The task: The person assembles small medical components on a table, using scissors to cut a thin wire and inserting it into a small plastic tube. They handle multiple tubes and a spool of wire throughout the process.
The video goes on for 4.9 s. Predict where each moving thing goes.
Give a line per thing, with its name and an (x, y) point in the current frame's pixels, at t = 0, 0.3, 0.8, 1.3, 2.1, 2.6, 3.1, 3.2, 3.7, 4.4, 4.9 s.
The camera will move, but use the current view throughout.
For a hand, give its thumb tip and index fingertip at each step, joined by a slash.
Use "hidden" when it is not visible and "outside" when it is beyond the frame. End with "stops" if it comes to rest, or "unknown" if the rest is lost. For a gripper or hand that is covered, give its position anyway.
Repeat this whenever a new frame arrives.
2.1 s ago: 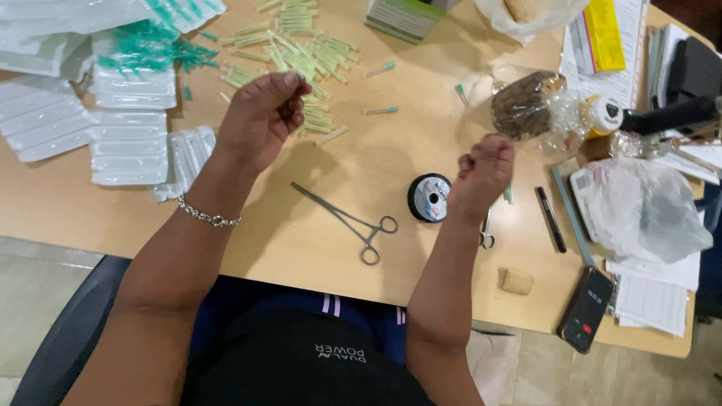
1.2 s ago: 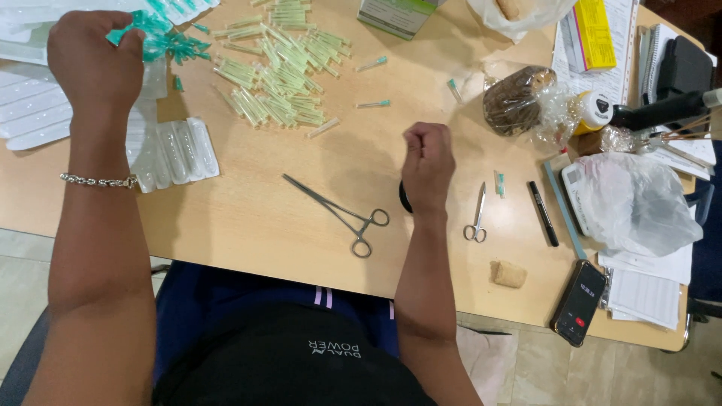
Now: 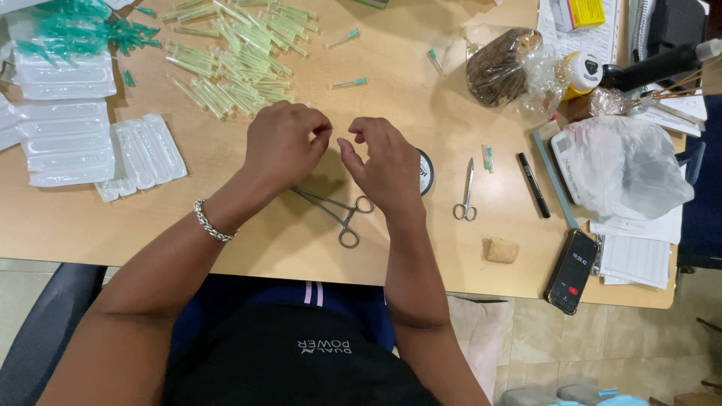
thin metal needle with fine thread: hidden (329, 130) (338, 145) (341, 148) stops
left hand: (326, 136)/(321, 137) (326, 133)/(322, 132) (335, 147)/(334, 146) (338, 150)/(336, 149) (336, 149)/(336, 149) (337, 150)/(337, 148) stops
right hand: (341, 140)/(353, 132) (338, 134)/(335, 129) (350, 125)/(348, 126) (347, 127)/(346, 130) (344, 133)/(344, 137) (346, 130)/(344, 131) stops

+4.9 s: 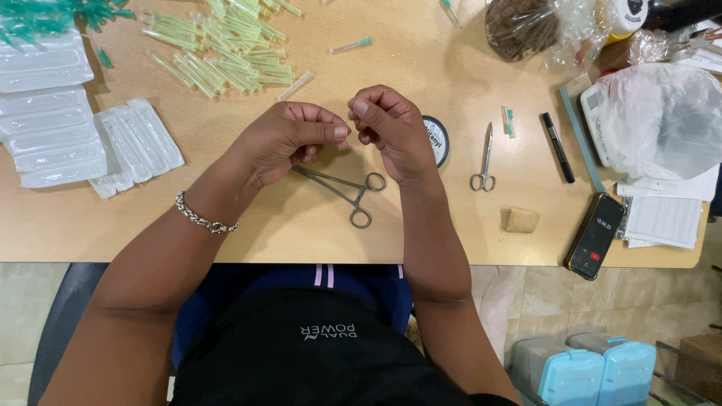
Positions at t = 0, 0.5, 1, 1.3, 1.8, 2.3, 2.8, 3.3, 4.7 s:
steel needle-holder forceps: (338, 187) (338, 187) (338, 187) (338, 187) (338, 187) (338, 187) (343, 189) (388, 195) (364, 178)
thin metal needle with fine thread: (349, 130) (346, 129) (349, 133) (350, 135) (351, 136) (344, 127) (343, 122) (351, 131) (361, 158)
left hand: (347, 134)/(347, 129) (346, 130)/(346, 125) (348, 137)/(348, 132) (349, 141)/(348, 133) (347, 143)/(346, 132) (340, 133)/(339, 125) (340, 127)/(339, 119) (348, 135)/(346, 127) (356, 165)/(362, 154)
right hand: (356, 102)/(357, 105) (358, 102)/(350, 108) (349, 117)/(351, 122) (350, 119)/(353, 124) (360, 106)/(349, 113) (364, 199)/(366, 173) (378, 232)/(384, 202) (355, 266)/(358, 229) (395, 254)/(337, 233)

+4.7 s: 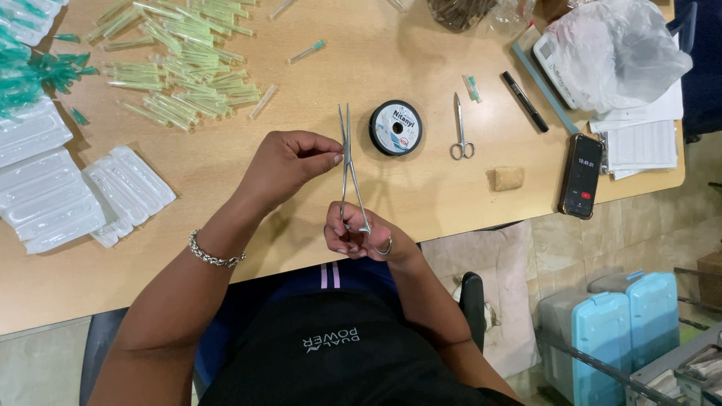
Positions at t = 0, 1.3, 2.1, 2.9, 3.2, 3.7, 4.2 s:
steel needle-holder forceps: (350, 171) (349, 170) (335, 214) (344, 166) stops
thin metal needle with fine thread: (343, 153) (340, 151) (302, 104) (338, 149) (337, 147) stops
left hand: (339, 160)/(343, 150) (329, 159)/(337, 148) (308, 112)/(308, 107) (331, 152)/(338, 146) (328, 153)/(335, 145) (320, 153)/(329, 146) (319, 155)/(328, 146)
right hand: (395, 233)/(338, 229) (388, 217)/(358, 237) (390, 269)/(336, 276) (392, 218)/(335, 234) (392, 211)/(345, 236) (387, 209)/(340, 234) (385, 204)/(351, 234)

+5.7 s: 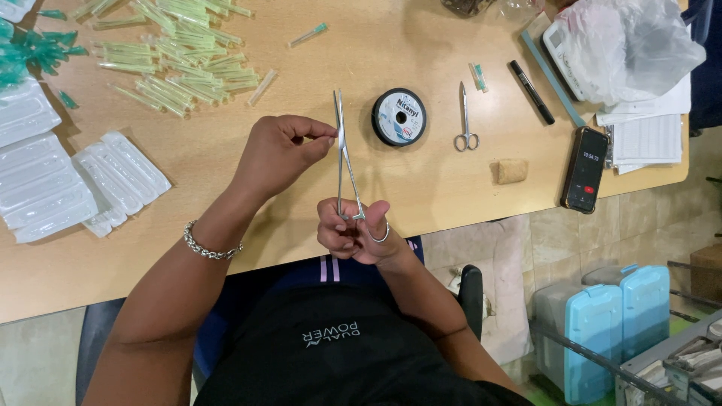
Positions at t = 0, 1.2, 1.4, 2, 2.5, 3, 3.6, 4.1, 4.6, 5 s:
steel needle-holder forceps: (344, 157) (344, 154) (344, 155) (347, 157) (371, 184) (373, 192) (366, 184) (364, 182) stops
right hand: (394, 203)/(339, 227) (383, 199)/(347, 227) (383, 201)/(349, 228) (383, 203)/(349, 229) (404, 254)/(374, 245) (395, 263)/(390, 252) (379, 250)/(392, 244) (375, 244)/(390, 242) (363, 237)/(381, 242) (367, 241)/(382, 242)

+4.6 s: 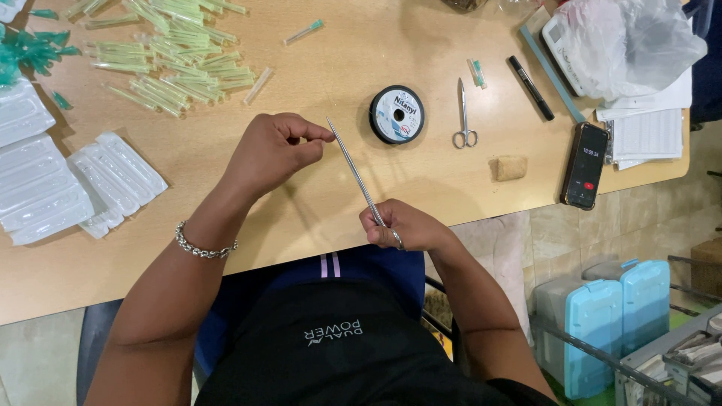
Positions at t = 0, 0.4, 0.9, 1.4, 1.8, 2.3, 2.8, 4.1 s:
steel needle-holder forceps: (358, 177) (359, 176) (357, 175) (357, 176) (362, 175) (441, 128) (432, 131) (431, 130)
thin metal needle with fine thread: (334, 132) (336, 133) (337, 135) (336, 135) (339, 134) (314, 107) (315, 108) (321, 114)
left hand: (317, 151)/(331, 139) (320, 154)/(333, 140) (322, 153)/(334, 141) (321, 154)/(333, 140) (320, 150)/(334, 140) (310, 120)/(318, 103) (315, 119)/(317, 111) (315, 126)/(319, 118)
right hand: (361, 236)/(378, 240) (364, 239)/(380, 240) (366, 240)/(378, 237) (359, 240)/(376, 242) (374, 244)/(379, 238) (427, 171)/(451, 165) (427, 175)/(448, 161) (320, 95)/(320, 100)

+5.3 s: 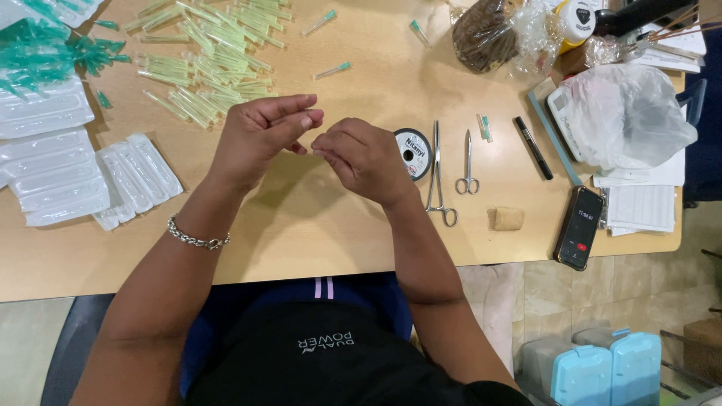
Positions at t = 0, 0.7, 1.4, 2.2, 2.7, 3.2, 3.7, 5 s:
thin metal needle with fine thread: (316, 113) (342, 154) (314, 110) (320, 116) (325, 122) (330, 128) (335, 134) (332, 145)
left hand: (309, 126)/(313, 100) (331, 166)/(341, 145) (308, 124)/(312, 98) (316, 126)/(318, 105) (317, 129)/(322, 122) (319, 126)/(315, 137) (327, 143)/(334, 133) (329, 157)/(325, 129)
right hand: (315, 146)/(318, 146) (343, 122)/(340, 128) (320, 138)/(322, 141) (328, 127)/(326, 132) (335, 128)/(329, 130) (332, 128)/(330, 131) (361, 111)/(357, 111) (335, 139)/(335, 139)

